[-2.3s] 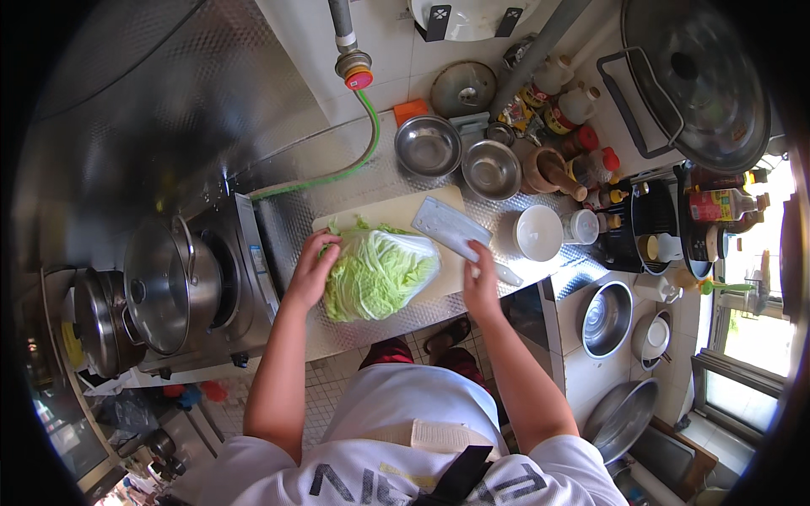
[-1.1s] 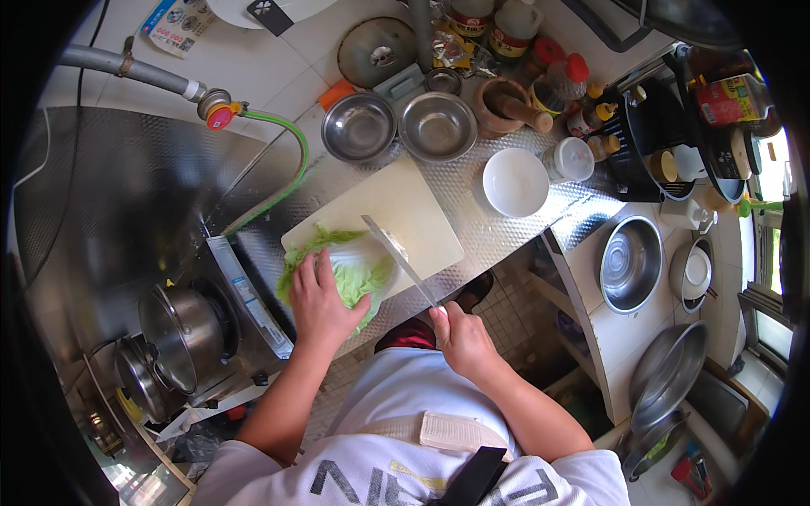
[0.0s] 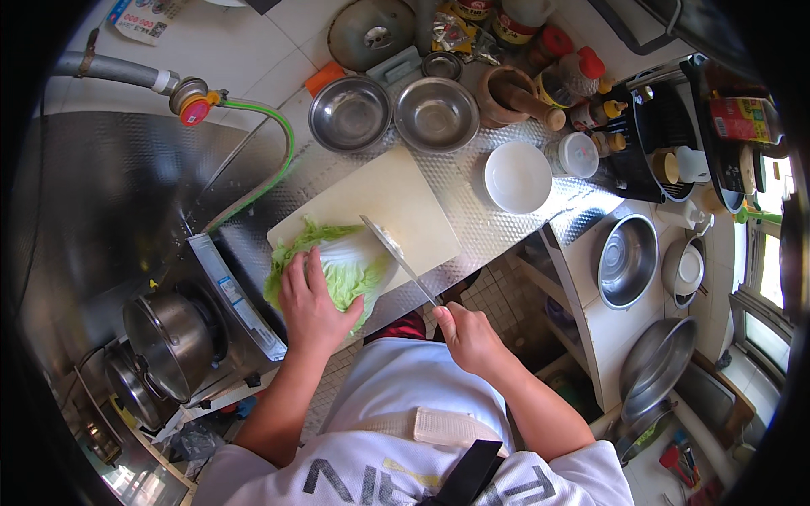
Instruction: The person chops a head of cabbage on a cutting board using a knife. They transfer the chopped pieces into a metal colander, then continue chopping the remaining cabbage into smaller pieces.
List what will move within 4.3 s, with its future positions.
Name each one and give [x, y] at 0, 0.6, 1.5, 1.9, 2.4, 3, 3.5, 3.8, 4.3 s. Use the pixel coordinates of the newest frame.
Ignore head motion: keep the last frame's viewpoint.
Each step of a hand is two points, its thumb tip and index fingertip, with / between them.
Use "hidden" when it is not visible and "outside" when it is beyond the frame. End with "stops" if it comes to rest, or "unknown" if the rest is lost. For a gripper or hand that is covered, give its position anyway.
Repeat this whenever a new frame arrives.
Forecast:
steel cleaver: [402, 263] [409, 279] [441, 235] [490, 276] [529, 231] [354, 335] [323, 432] [340, 394] [469, 248]
white cabbage root end: hidden hidden [403, 219] [395, 319] [390, 397] [387, 447] hidden hidden hidden
left hand: [354, 297]/[317, 249] [353, 301]/[317, 252] [357, 301]/[315, 248] [410, 235]/[394, 200] [448, 218]/[442, 206] [393, 450]/[389, 445] [421, 454]/[424, 452] [399, 423]/[391, 420] [317, 362]/[304, 347]
right hand: [436, 311]/[452, 329] [437, 323]/[453, 339] [469, 289]/[477, 302] [499, 304]/[500, 320] [542, 288]/[535, 308] [421, 351]/[441, 344] [366, 440]/[386, 428] [400, 410]/[412, 406] [480, 312]/[491, 315]

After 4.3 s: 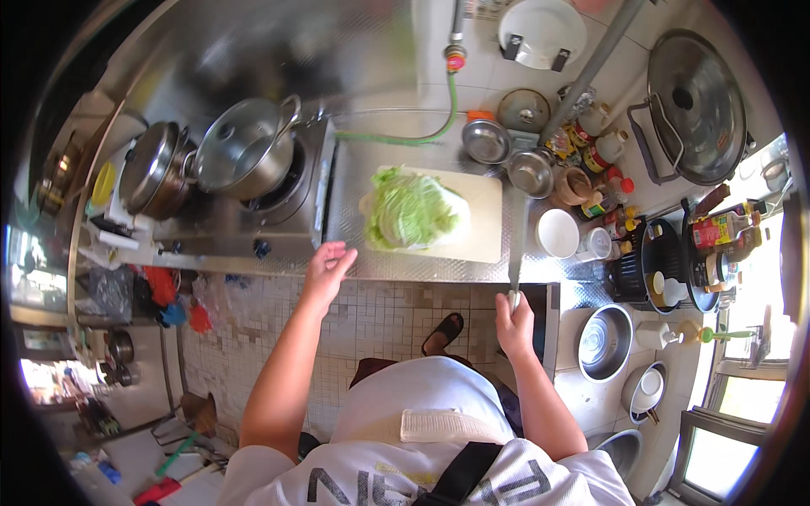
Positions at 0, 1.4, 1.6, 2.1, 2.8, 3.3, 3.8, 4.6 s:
steel cleaver: [518, 243] [506, 216] [508, 212] [435, 180] [443, 187] [442, 200] [426, 201] [442, 215]
napa cabbage: [415, 210] [441, 202] stops
left hand: [355, 255]/[343, 247] [406, 225]/[412, 176] [417, 231]/[402, 179] [437, 228]/[393, 192] [440, 231]/[396, 195] [439, 234]/[395, 199] [433, 235]/[392, 199] [445, 234]/[403, 187]
right hand: [500, 295]/[503, 308] [490, 261]/[497, 263] [511, 257]/[519, 269] [474, 205]/[485, 227] [476, 208]/[489, 230] [469, 222]/[478, 228] [459, 229]/[459, 222] [479, 245]/[498, 254]

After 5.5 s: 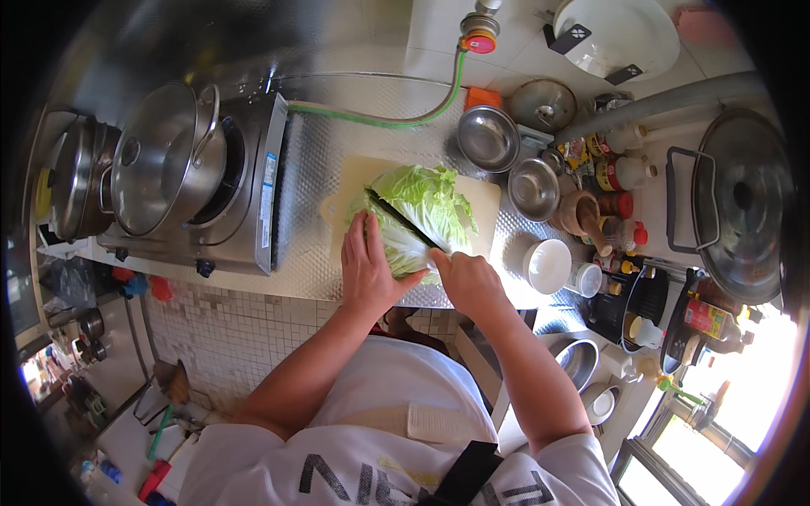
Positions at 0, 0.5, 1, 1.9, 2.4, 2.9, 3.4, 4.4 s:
steel cleaver: [405, 223] [408, 216] [426, 227] [405, 216] [400, 210] [470, 255] [478, 241] [569, 378]
napa cabbage: [415, 219] [421, 209] [425, 207] [437, 183] stops
napa cabbage half: hidden hidden hidden [400, 246] [397, 243] [397, 245] [397, 248] [497, 341]
left hand: [423, 269]/[372, 214] [420, 263]/[372, 211] [423, 262]/[371, 208] [412, 284]/[359, 229] [410, 284]/[354, 230] [403, 288]/[351, 231] [364, 269]/[343, 206] [436, 372]/[446, 259]
right hand: [431, 257]/[452, 272] [445, 255]/[441, 239] [465, 277]/[487, 284] [450, 258]/[443, 242] [432, 236]/[436, 228] [519, 311]/[527, 302] [432, 286]/[450, 276] [498, 385]/[507, 368]

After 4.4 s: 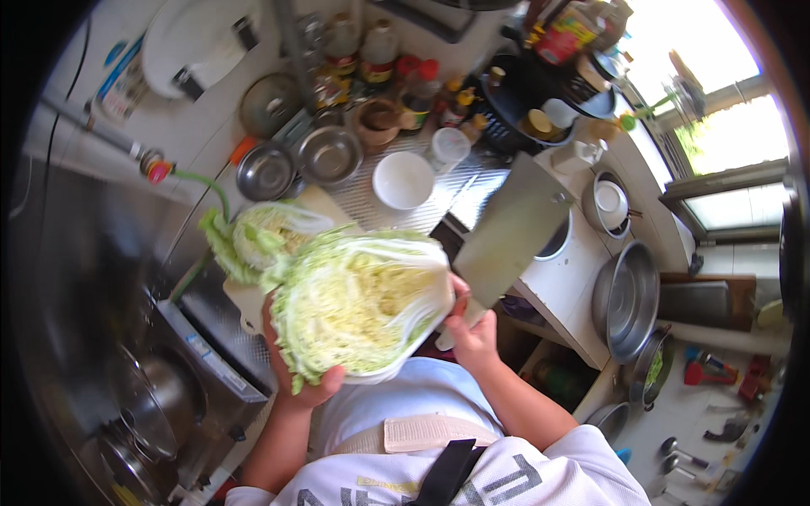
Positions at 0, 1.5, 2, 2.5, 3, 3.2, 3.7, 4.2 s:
steel cleaver: [506, 238] [588, 234] [429, 193] [342, 193] [334, 215] [336, 209] [336, 191] [349, 230]
napa cabbage: [272, 238] [272, 238] [272, 238] [282, 241] [271, 246] [272, 254] [286, 285] [292, 298]
napa cabbage half: [361, 305] [539, 213] stops
left hand: [342, 372]/[277, 296] [477, 208]/[475, 203] [220, 282]/[217, 290] [237, 233]/[253, 234] [252, 255]/[238, 233] [269, 278]/[246, 251] [281, 299]/[262, 289] [259, 291]/[242, 293]
right hand: [444, 316]/[446, 292] [567, 260]/[563, 256] [438, 247]/[437, 242] [352, 245]/[352, 228] [336, 259]/[332, 239] [338, 258]/[338, 249] [341, 250]/[337, 234] [384, 266]/[397, 263]

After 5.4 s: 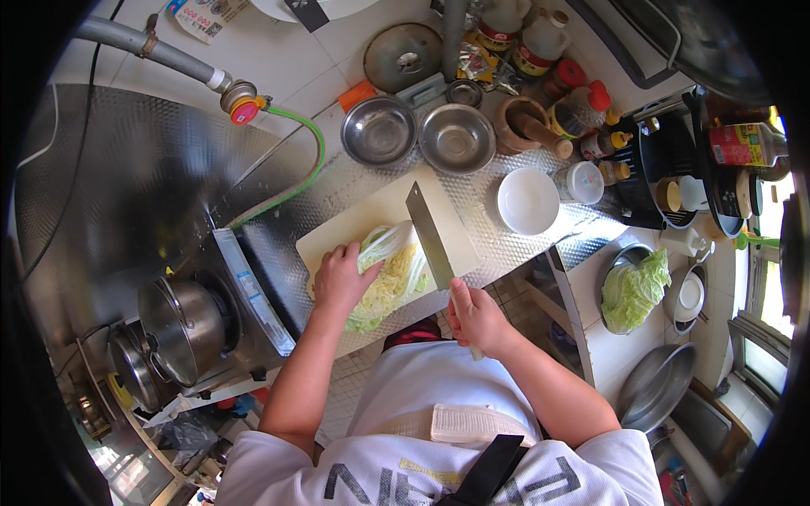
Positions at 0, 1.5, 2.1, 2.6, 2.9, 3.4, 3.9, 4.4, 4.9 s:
steel cleaver: [432, 240] [451, 226] [412, 250] [397, 272] [391, 272] [395, 259] [402, 262] [407, 250] [430, 221]
napa cabbage: [380, 271] [373, 267] [346, 263] [348, 270] [348, 270] [347, 269] [347, 268] [346, 267] [357, 273]
left hand: [377, 265]/[355, 248] [417, 283]/[363, 235] [361, 290]/[334, 252] [357, 294]/[324, 264] [356, 294]/[327, 263] [357, 292]/[326, 263] [358, 292]/[327, 261] [359, 288]/[324, 257] [383, 281]/[344, 222]
right hand: [452, 278]/[451, 315] [478, 281]/[494, 281] [463, 272]/[473, 273] [448, 278]/[458, 269] [442, 274]/[455, 263] [441, 263]/[454, 254] [440, 283]/[459, 270] [450, 275]/[462, 282] [465, 257]/[463, 286]

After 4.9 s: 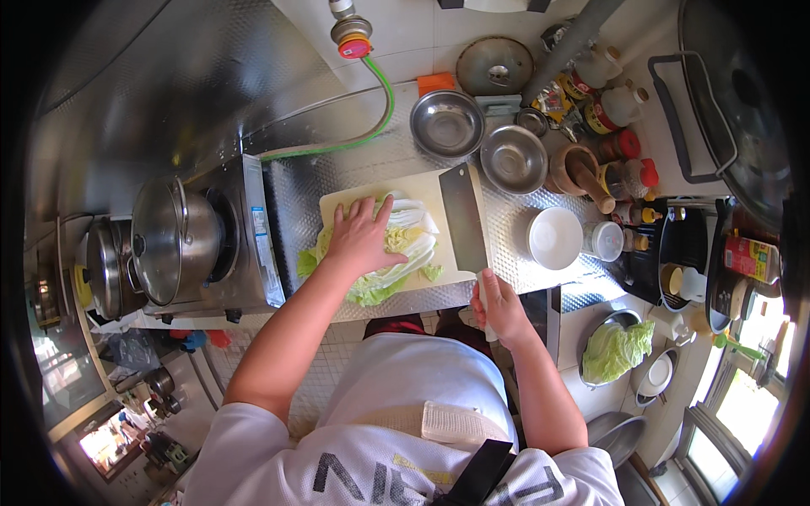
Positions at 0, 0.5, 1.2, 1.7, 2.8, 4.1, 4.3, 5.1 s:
steel cleaver: [466, 223] [447, 237] [440, 245] [437, 242] [427, 242] [460, 209] stops
napa cabbage: [377, 247] [377, 251] [377, 254] [377, 258] [381, 257] [381, 259] [381, 261] [383, 266]
left hand: [397, 263]/[382, 194] [396, 254]/[379, 208] [400, 255]/[386, 222] [402, 256]/[388, 219] [400, 251]/[384, 222] [399, 250]/[391, 213] [398, 254]/[395, 219] [402, 254]/[399, 222]
right hand: [487, 268]/[473, 293] [461, 275]/[450, 306] [451, 275]/[446, 312] [448, 273]/[447, 307] [436, 289]/[454, 304] [431, 237]/[442, 229] [414, 234]/[422, 232] [427, 232]/[425, 236]

